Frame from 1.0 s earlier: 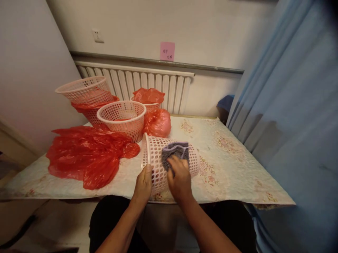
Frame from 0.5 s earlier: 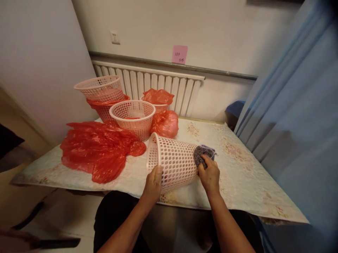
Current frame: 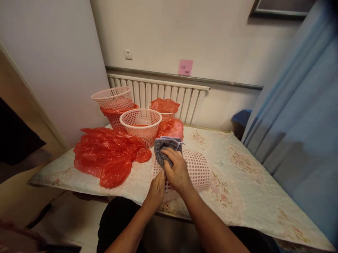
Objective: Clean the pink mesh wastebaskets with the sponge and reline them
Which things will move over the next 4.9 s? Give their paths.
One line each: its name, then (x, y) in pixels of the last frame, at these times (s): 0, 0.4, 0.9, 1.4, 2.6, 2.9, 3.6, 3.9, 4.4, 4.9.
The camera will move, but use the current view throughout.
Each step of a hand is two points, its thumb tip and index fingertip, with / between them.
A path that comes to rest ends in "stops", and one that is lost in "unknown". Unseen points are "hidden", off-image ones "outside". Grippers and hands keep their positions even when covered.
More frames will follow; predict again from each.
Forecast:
pink mesh wastebasket: (182, 171) (182, 172) (184, 173) (178, 173) (176, 169) (181, 169) (175, 172) (181, 172) (176, 173) (181, 169)
gray sponge cloth with purple trim: (167, 150) (169, 153) (170, 155) (205, 165) (194, 165) (178, 166) (196, 166) (181, 166) (200, 166) (176, 171)
left hand: (164, 173)/(171, 177) (163, 177)/(170, 175) (164, 173)/(172, 176) (165, 173)/(169, 183) (166, 184)/(173, 187) (163, 180)/(169, 187) (168, 185)/(176, 191) (167, 180)/(174, 187) (169, 190)/(175, 191) (165, 184)/(173, 187)
right hand: (169, 160)/(163, 150) (169, 165)/(162, 156) (171, 171)/(163, 161) (202, 175)/(199, 166) (190, 176)/(186, 166) (177, 181)/(170, 172) (192, 177)/(188, 168) (182, 182)/(175, 172) (198, 176)/(195, 167) (177, 187)/(170, 176)

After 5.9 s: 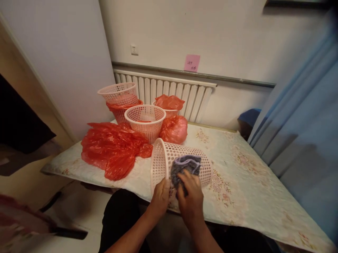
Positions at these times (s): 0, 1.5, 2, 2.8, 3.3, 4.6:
gray sponge cloth with purple trim: (185, 169) (188, 167) (190, 166) (184, 162) (177, 161) (174, 164)
left hand: (168, 179)/(175, 186) (165, 180)/(169, 187) (165, 182)/(172, 182) (165, 176)/(171, 183) (164, 183)/(171, 185) (162, 170)/(168, 176)
right hand: (184, 184)/(179, 173) (187, 179)/(183, 171) (187, 179)/(183, 169) (183, 175)/(177, 165) (177, 176)/(170, 166) (172, 182)/(165, 170)

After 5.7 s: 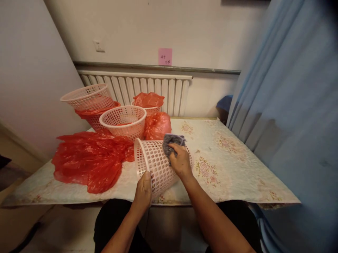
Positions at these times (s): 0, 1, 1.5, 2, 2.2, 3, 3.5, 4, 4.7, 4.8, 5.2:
gray sponge cloth with purple trim: (174, 145) (185, 153) (155, 150) (187, 156) (186, 156) (167, 158) (167, 156) (167, 160) (178, 149) (185, 149) (175, 148)
left hand: (148, 170)/(155, 174) (143, 169)/(148, 176) (145, 165)/(150, 170) (145, 163)/(150, 169) (147, 163)/(151, 171) (125, 176)/(129, 174) (125, 178)/(126, 175) (151, 175)/(155, 169) (149, 173)/(153, 170) (149, 174)/(154, 169) (149, 175)/(155, 172)
right hand: (173, 154)/(167, 145) (184, 165)/(178, 156) (159, 163)/(152, 153) (186, 167)/(181, 160) (186, 165)/(181, 157) (169, 172)/(161, 165) (168, 171)/(160, 163) (167, 174)/(160, 166) (178, 161)/(172, 152) (184, 160)/(180, 150) (173, 158)/(168, 147)

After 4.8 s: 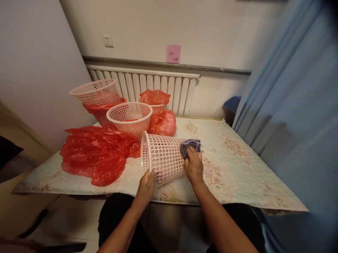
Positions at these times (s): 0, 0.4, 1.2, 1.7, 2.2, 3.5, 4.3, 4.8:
pink mesh wastebasket: (165, 157) (165, 158) (165, 159) (167, 156) (167, 154) (169, 158) (171, 163) (170, 164)
gray sponge cloth with purple trim: (190, 148) (181, 147) (193, 147) (162, 159) (164, 166) (163, 160) (201, 156) (174, 142)
left hand: (154, 170)/(159, 166) (155, 172)/(160, 169) (155, 172)/(159, 173) (153, 169)/(158, 167) (151, 168)/(156, 167) (150, 171)/(158, 174) (150, 165)/(160, 171) (150, 163)/(159, 167)
right hand: (189, 159)/(185, 149) (179, 156)/(174, 146) (191, 156)/(187, 145) (161, 177)/(153, 166) (162, 181)/(155, 176) (161, 175)/(155, 164) (197, 165)/(193, 156) (173, 152)/(166, 143)

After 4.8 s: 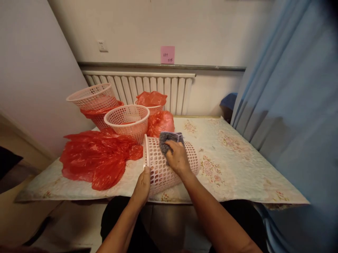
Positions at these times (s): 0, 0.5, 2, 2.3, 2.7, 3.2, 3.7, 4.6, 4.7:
gray sponge cloth with purple trim: (171, 143) (159, 156) (178, 158) (191, 157) (190, 157) (164, 165) (183, 158) (188, 158) (193, 157)
left hand: (147, 165)/(157, 168) (147, 171)/(156, 174) (148, 163)/(158, 169) (151, 172)/(158, 176) (152, 173)/(159, 182) (151, 172)/(158, 182) (152, 174)/(159, 178) (152, 172)/(159, 175) (153, 174)/(160, 175)
right hand: (170, 152)/(164, 144) (157, 169)/(150, 159) (179, 172)/(172, 163) (191, 168)/(186, 160) (189, 166)/(183, 157) (164, 182)/(156, 173) (183, 170)/(176, 162) (189, 169)/(182, 161) (193, 168)/(187, 160)

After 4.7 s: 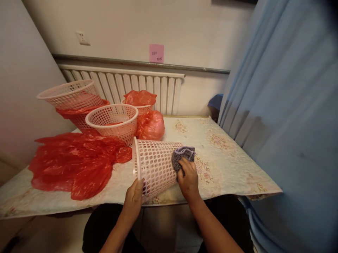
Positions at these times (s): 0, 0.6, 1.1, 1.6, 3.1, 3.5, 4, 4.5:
gray sponge cloth with purple trim: (183, 158) (190, 159) (154, 167) (180, 159) (180, 148) (142, 150) (145, 156) (151, 163)
left hand: (142, 179)/(149, 178) (143, 185)/(151, 185) (137, 180)/(146, 186) (141, 189)/(148, 185) (137, 182)/(143, 191) (133, 180)/(142, 186) (133, 187)/(142, 190) (133, 171)/(142, 178)
right hand: (183, 169)/(177, 161) (190, 166)/(186, 158) (156, 184)/(146, 177) (179, 168)/(175, 160) (180, 153)/(176, 145) (142, 161)/(133, 153) (144, 167)/(135, 157) (150, 180)/(140, 172)

